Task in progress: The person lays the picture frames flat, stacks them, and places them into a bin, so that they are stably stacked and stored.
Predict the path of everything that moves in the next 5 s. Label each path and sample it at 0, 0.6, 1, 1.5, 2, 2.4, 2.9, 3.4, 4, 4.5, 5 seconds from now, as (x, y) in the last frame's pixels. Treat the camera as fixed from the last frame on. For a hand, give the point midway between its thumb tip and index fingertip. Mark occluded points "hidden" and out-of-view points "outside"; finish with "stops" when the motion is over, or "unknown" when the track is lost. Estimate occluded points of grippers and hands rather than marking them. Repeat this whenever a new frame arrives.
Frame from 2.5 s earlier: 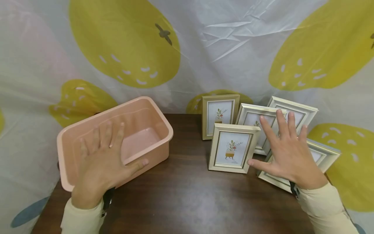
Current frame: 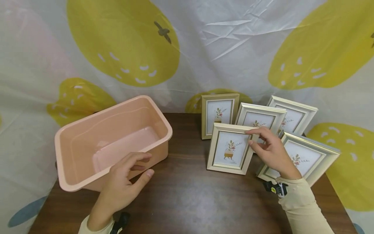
cream wood-grain picture frame: (231, 149) (228, 152) (225, 153) (225, 156) (223, 155) (220, 161) (219, 171) (223, 166) (220, 160) (217, 159) (215, 162)
left hand: (157, 162) (175, 169) (177, 170) (184, 164) (190, 153) (191, 149) (197, 157) (197, 162) (191, 163) (190, 159) (185, 156)
right hand: (245, 136) (243, 139) (241, 142) (243, 143) (246, 144) (246, 147) (247, 152) (250, 150) (247, 147) (244, 149) (241, 153)

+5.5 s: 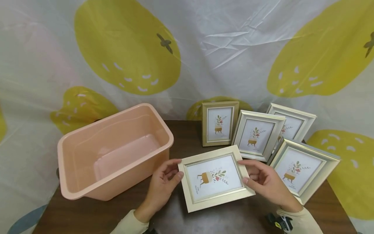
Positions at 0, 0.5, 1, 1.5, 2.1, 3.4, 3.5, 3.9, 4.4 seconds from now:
cream wood-grain picture frame: (215, 178) (214, 184) (212, 195) (211, 202) (210, 198) stops
left hand: (185, 164) (187, 169) (188, 179) (188, 188) (186, 184) (186, 188) stops
right hand: (240, 169) (239, 176) (236, 186) (234, 190) (232, 188) (247, 172) (254, 168) (286, 156) (319, 147)

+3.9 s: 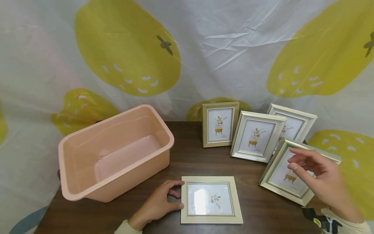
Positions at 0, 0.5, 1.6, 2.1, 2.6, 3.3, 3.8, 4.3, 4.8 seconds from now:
shiny pale gold picture frame: (297, 171) (297, 171) (293, 173) (289, 172) (288, 169) (280, 165) (269, 168) (261, 172) (246, 181)
left hand: (187, 189) (187, 189) (187, 189) (187, 189) (187, 189) (187, 190) (188, 184) (195, 169) (204, 161)
right hand: (286, 156) (320, 147) (308, 160) (301, 161) (305, 161) (305, 160) (296, 160) (290, 162) (277, 168)

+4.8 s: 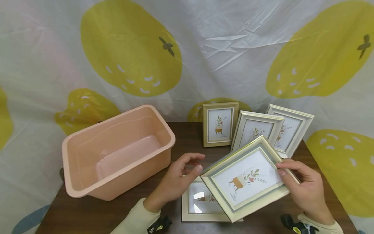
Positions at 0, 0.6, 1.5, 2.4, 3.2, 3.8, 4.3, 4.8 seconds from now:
shiny pale gold picture frame: (247, 179) (239, 188) (237, 184) (229, 183) (222, 179) (212, 183) (212, 189) (211, 193)
left hand: (205, 160) (215, 161) (208, 167) (196, 174) (191, 171) (183, 169) (184, 170) (186, 173)
right hand: (276, 166) (268, 170) (266, 168) (257, 165) (250, 165) (237, 172) (234, 177) (233, 181)

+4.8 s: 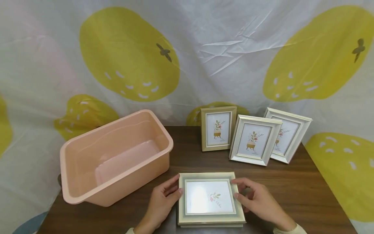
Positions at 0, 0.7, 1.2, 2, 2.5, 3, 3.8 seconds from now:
right hand: (232, 185) (231, 187) (231, 187) (244, 164) (267, 136) (266, 124) (261, 130)

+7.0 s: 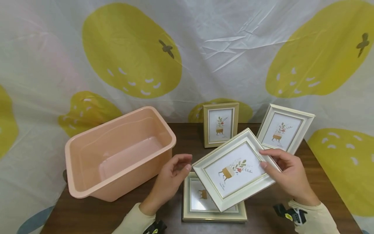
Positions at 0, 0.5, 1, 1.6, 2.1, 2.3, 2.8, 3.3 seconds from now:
white picture frame with gold trim: (234, 170) (227, 186) (228, 186) (227, 179) (225, 176) (224, 174) (219, 178) (216, 184)
left hand: (194, 159) (208, 165) (206, 169) (197, 172) (192, 173) (193, 173) (190, 173) (188, 173)
right hand: (259, 157) (253, 168) (254, 168) (255, 163) (252, 161) (251, 160) (244, 164) (243, 171)

